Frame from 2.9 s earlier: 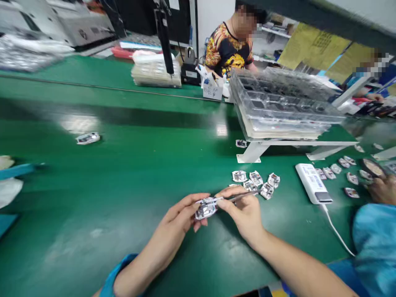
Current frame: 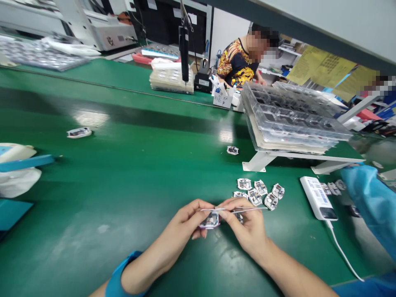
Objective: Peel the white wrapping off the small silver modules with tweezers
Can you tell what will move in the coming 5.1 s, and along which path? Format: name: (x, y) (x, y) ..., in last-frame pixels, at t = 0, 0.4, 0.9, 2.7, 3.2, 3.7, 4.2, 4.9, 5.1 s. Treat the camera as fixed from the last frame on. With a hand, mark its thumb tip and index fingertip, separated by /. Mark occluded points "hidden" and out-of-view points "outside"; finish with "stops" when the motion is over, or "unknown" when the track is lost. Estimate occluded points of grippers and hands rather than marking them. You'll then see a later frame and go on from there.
metal tweezers: (238, 210) (240, 213) (241, 212) hidden (250, 204) (235, 213) (237, 217) (238, 202) (238, 206)
small white and silver module: (210, 219) (208, 221) (211, 228) (172, 138) stops
small white and silver module: (233, 150) (233, 150) (233, 150) (218, 148) (214, 199) (212, 218) (209, 213) (213, 217) (214, 219)
left hand: (215, 208)/(215, 214) (215, 214)/(216, 215) (213, 210)/(213, 215) (220, 152)/(219, 145) (215, 199)/(215, 192) (214, 222)/(218, 209) (212, 207)/(213, 206) (214, 210)/(218, 208) (215, 209)/(218, 209)

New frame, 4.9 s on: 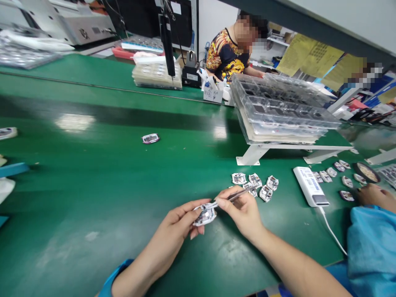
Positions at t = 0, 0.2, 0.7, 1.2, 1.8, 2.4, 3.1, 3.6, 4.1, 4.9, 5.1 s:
metal tweezers: (231, 197) (231, 201) (232, 198) (234, 197) (234, 199) (237, 205) (232, 200) (232, 198) (231, 201) (236, 209) (236, 208)
left hand: (207, 207)/(212, 205) (208, 206)/(212, 205) (210, 214)/(210, 202) (211, 217)/(211, 203) (211, 216)/(212, 202) (209, 207)/(210, 204) (206, 206)/(213, 207) (208, 214)/(214, 208) (208, 215)/(214, 206) (206, 213)/(213, 206) (206, 214)/(213, 207)
right hand: (218, 201)/(220, 200) (214, 207)/(218, 204) (217, 201)/(221, 199) (217, 201)/(222, 200) (217, 203)/(220, 203) (215, 208)/(216, 209) (214, 206)/(217, 206) (215, 201)/(218, 203) (217, 204)/(219, 205) (214, 214)/(215, 214) (214, 213)/(215, 213)

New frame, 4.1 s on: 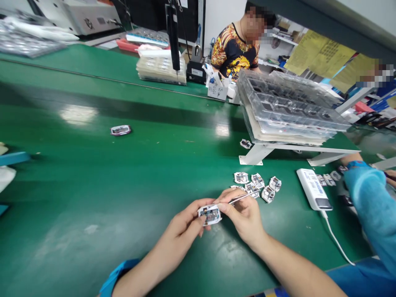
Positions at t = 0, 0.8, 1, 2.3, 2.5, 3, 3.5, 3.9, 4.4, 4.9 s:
metal tweezers: (234, 200) (240, 209) (239, 208) (235, 209) (238, 201) (238, 200) (241, 218) (241, 222) (236, 204) (233, 204)
small white and silver module: (210, 214) (206, 217) (206, 217) (206, 214) (207, 211) (210, 216) (205, 220) (203, 222) (204, 221) (205, 220)
left hand: (210, 214)/(216, 204) (208, 211)/(215, 205) (207, 212)/(215, 206) (208, 207)/(214, 202) (205, 203)/(211, 200) (209, 202)/(210, 207) (209, 204)/(209, 211) (208, 205)/(207, 213) (209, 207)/(209, 216) (211, 205)/(208, 216)
right hand: (219, 204)/(222, 204) (217, 213)/(218, 213) (217, 213)/(218, 213) (215, 210)/(216, 210) (220, 203)/(221, 199) (220, 202)/(222, 199) (214, 220)/(214, 220) (214, 221)/(213, 223) (218, 209)/(220, 208) (217, 209)/(219, 207)

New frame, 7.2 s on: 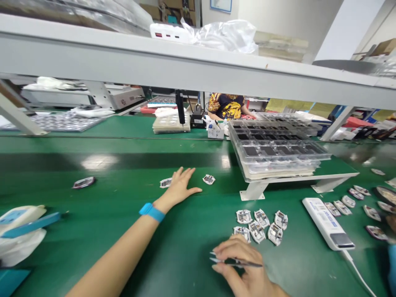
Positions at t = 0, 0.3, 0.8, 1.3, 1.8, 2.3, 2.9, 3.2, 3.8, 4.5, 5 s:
metal tweezers: (236, 262) (236, 266) (245, 241) (237, 254) (235, 240) (237, 244) (237, 240) (237, 240) (237, 239) (238, 240) (242, 251)
small white and silver module: (209, 179) (204, 182) (216, 264) (210, 273) (206, 266) (207, 265) stops
left hand: (198, 187)/(193, 169) (211, 186)/(209, 177) (222, 266)/(220, 245) (223, 276)/(221, 258) (213, 251)/(216, 250) (216, 253)/(216, 253) (218, 259)/(217, 251) (220, 263)/(218, 252) (220, 264)/(218, 252) (220, 264)/(216, 249) (215, 251)/(215, 248)
right hand: (217, 263)/(217, 263) (216, 267)/(215, 267) (228, 245)/(229, 244) (217, 260)/(218, 260) (222, 243)/(225, 244) (221, 249)/(224, 246) (222, 243)/(226, 243) (223, 244)/(226, 245) (224, 242)/(227, 242) (224, 242)/(227, 243) (221, 253)/(221, 255)

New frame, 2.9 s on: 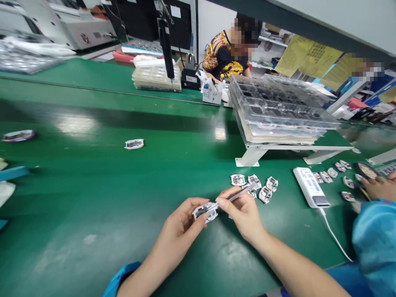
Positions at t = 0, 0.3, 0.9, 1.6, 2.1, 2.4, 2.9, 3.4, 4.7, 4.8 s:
metal tweezers: (232, 197) (232, 198) (232, 197) (233, 197) (236, 207) (238, 208) (233, 198) stops
left hand: (212, 213)/(211, 206) (214, 216)/(212, 207) (214, 217)/(212, 207) (214, 216)/(210, 205) (209, 206)/(209, 204) (205, 203)/(209, 204) (206, 208)/(212, 207) (209, 216)/(214, 208) (206, 205)/(209, 213) (206, 205)/(208, 214)
right hand: (217, 200)/(221, 200) (218, 200)/(221, 201) (218, 199)/(221, 199) (219, 199)/(222, 200) (215, 208)/(216, 209) (216, 210)/(217, 211) (215, 203)/(218, 203) (216, 202)/(219, 202) (215, 205)/(217, 203) (215, 207)/(217, 206)

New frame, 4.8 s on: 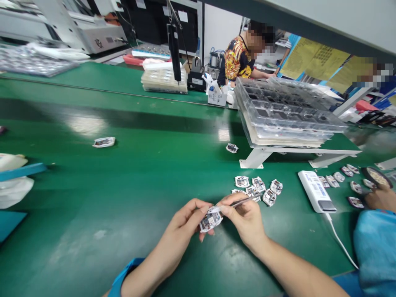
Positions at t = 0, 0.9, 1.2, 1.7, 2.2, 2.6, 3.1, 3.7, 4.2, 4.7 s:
metal tweezers: (238, 202) (239, 207) (238, 210) (237, 207) (238, 205) (235, 209) (238, 209) (235, 216) (243, 213) (239, 201)
small white and silver module: (211, 219) (206, 223) (206, 224) (205, 222) (208, 220) (208, 220) (201, 206) (160, 140) stops
small white and silver module: (232, 148) (232, 148) (232, 148) (232, 148) (232, 148) (232, 148) (232, 148) (232, 148) (210, 163) (211, 218)
left hand: (211, 206)/(213, 214) (212, 208)/(212, 217) (214, 208)/(211, 219) (214, 208)/(210, 219) (214, 212)/(213, 215) (210, 210)/(210, 214) (206, 208)/(204, 198) (200, 151)/(196, 135) (216, 170)/(214, 159) (213, 212)/(215, 206)
right hand: (220, 207)/(222, 206) (220, 211)/(221, 211) (218, 214)/(218, 214) (218, 212)/(220, 213) (220, 209)/(222, 209) (219, 213)/(218, 212) (222, 211)/(222, 210) (216, 218)/(216, 217) (224, 213)/(224, 213) (222, 202)/(223, 204)

